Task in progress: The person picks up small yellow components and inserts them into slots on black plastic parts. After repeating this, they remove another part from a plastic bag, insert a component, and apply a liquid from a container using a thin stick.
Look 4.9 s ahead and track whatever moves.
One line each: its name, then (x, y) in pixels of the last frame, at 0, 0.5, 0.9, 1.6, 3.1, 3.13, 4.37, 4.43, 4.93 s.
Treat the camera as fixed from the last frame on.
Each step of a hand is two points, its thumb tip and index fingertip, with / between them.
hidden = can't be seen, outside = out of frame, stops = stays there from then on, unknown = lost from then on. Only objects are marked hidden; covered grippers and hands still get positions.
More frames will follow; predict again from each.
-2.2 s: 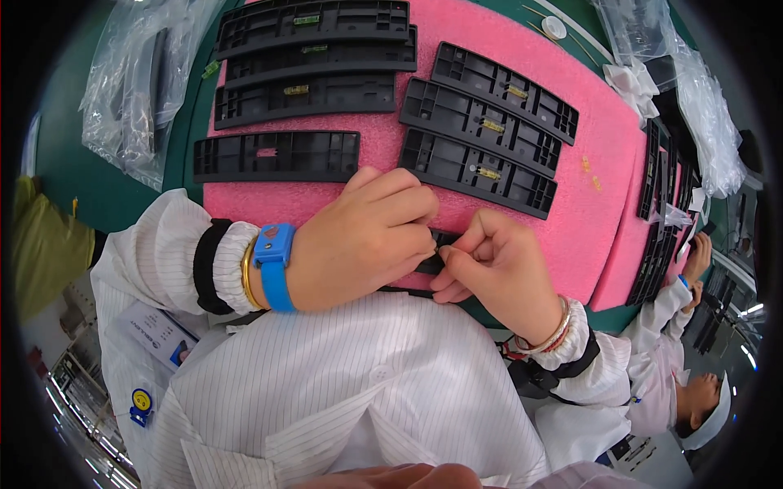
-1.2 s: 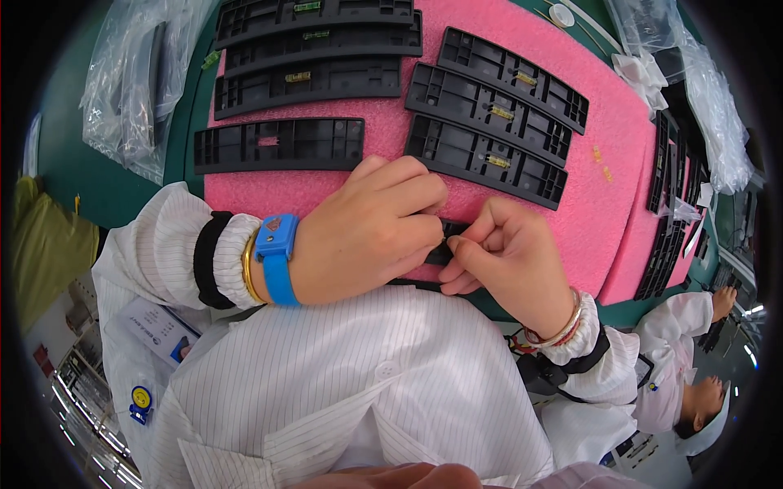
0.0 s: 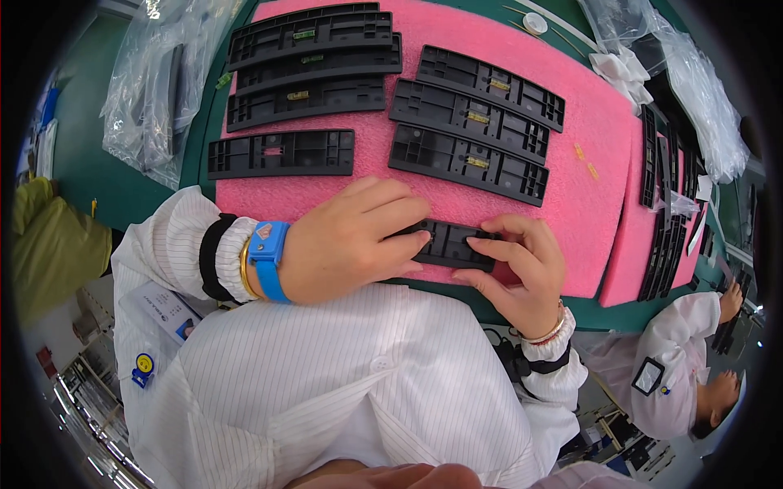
black ribbed plastic part: (428, 241) (427, 240) (433, 239) (465, 209) (473, 202) (474, 204) (457, 207) stops
pair of small yellow vials: (586, 161) (586, 161) (586, 161) (586, 161) (580, 136) (584, 140) hidden hidden hidden
left hand: (398, 274)/(414, 241) (399, 271)/(419, 238) (405, 270)/(420, 236) (405, 237)/(432, 227) (425, 224)/(451, 224) (425, 226)/(451, 227) (435, 299)/(457, 292) stops
right hand: (461, 276)/(478, 239) (446, 270)/(449, 240) (442, 268)/(439, 242) (499, 238)/(505, 222) (591, 142)/(596, 145) (587, 140)/(592, 143) outside outside outside

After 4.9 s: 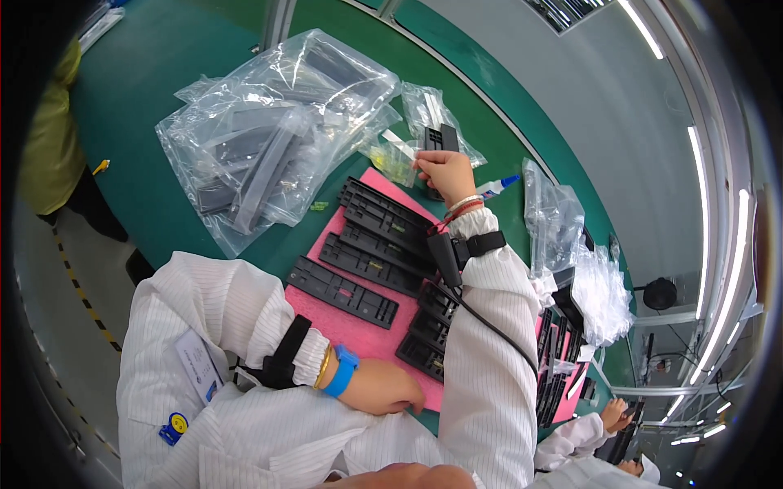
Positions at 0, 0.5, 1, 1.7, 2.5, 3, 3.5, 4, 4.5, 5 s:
left hand: (402, 411)/(415, 410) (391, 406)/(404, 407) (384, 409)/(395, 410) (398, 412)/(401, 410) (394, 406)/(400, 406) (370, 413)/(388, 410) (382, 407)/(394, 409) (377, 403)/(389, 405) (392, 409)/(397, 411) (391, 413)/(396, 412)
right hand: (418, 159)/(413, 158) (488, 228)/(483, 221) (507, 296)/(500, 294) (501, 296)/(493, 290) (511, 300)/(486, 309) (490, 305)/(480, 309) (490, 307)/(483, 307) (494, 305)/(484, 304) (498, 302)/(488, 306) (499, 305)/(493, 300)

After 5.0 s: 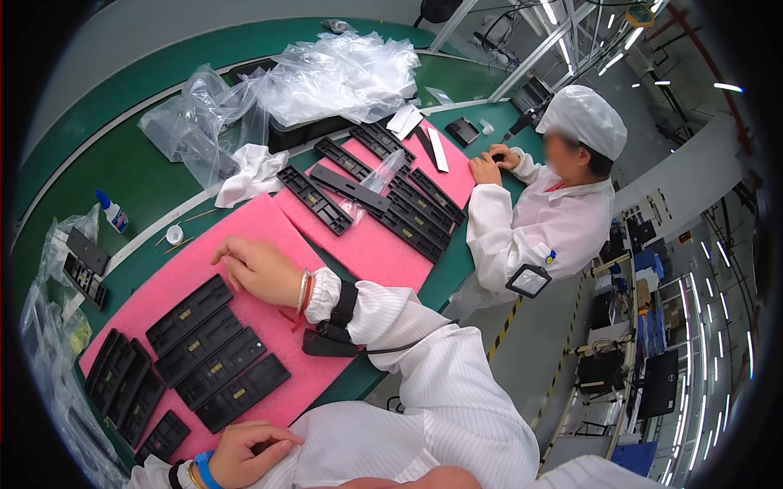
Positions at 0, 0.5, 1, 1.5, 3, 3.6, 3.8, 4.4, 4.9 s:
small white cap: (174, 235) (174, 235) (174, 235) (179, 232) (259, 245) stops
left hand: (289, 448)/(292, 441) (285, 447)/(292, 442) (304, 443)/(315, 436) (308, 442)/(319, 435) (307, 444)/(318, 436) (309, 442)/(319, 428) (308, 444)/(318, 430) stops
right hand: (226, 259)/(220, 263) (224, 256)/(219, 260) (233, 230)/(237, 235) (186, 235)/(183, 199) (192, 228)/(190, 219) (189, 227)/(192, 219) (185, 230)/(191, 223) (215, 210)/(215, 202) (205, 199)/(203, 192)

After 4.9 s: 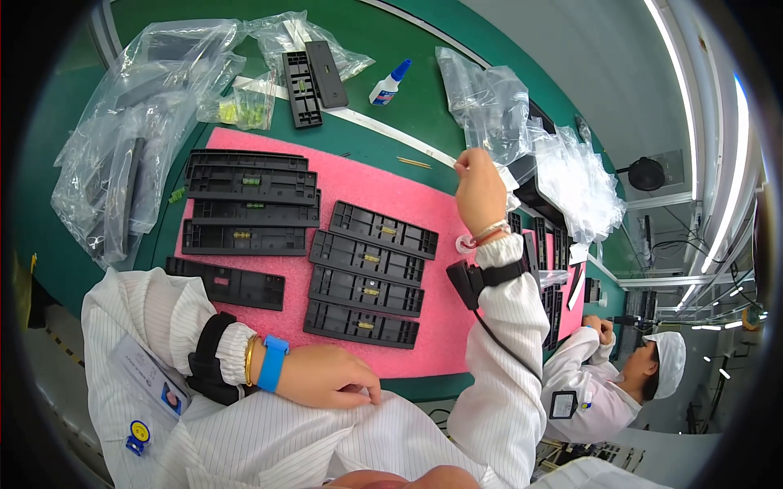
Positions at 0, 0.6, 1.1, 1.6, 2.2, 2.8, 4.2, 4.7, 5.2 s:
small white cap: (465, 244) (465, 244) (465, 244) (465, 244) (456, 294) stops
single wooden toothpick: (455, 167) (484, 201) (460, 219) (454, 212) (478, 217) (478, 224) (552, 277) (532, 295) (520, 289)
left hand: (364, 407)/(375, 403) (359, 408)/(368, 405) (363, 407)/(374, 402) (436, 305)/(453, 281) (448, 299)/(448, 288) (437, 307)/(456, 282) (420, 391)/(427, 374) (441, 406)/(449, 386) (441, 397)/(446, 385)
right hand: (456, 168)/(460, 163) (496, 204)/(482, 189) (463, 211)/(456, 204) (457, 205)/(451, 200) (483, 210)/(476, 204) (485, 220)/(481, 211) (556, 275)/(556, 273) (542, 286)/(542, 285) (532, 282)/(527, 280)

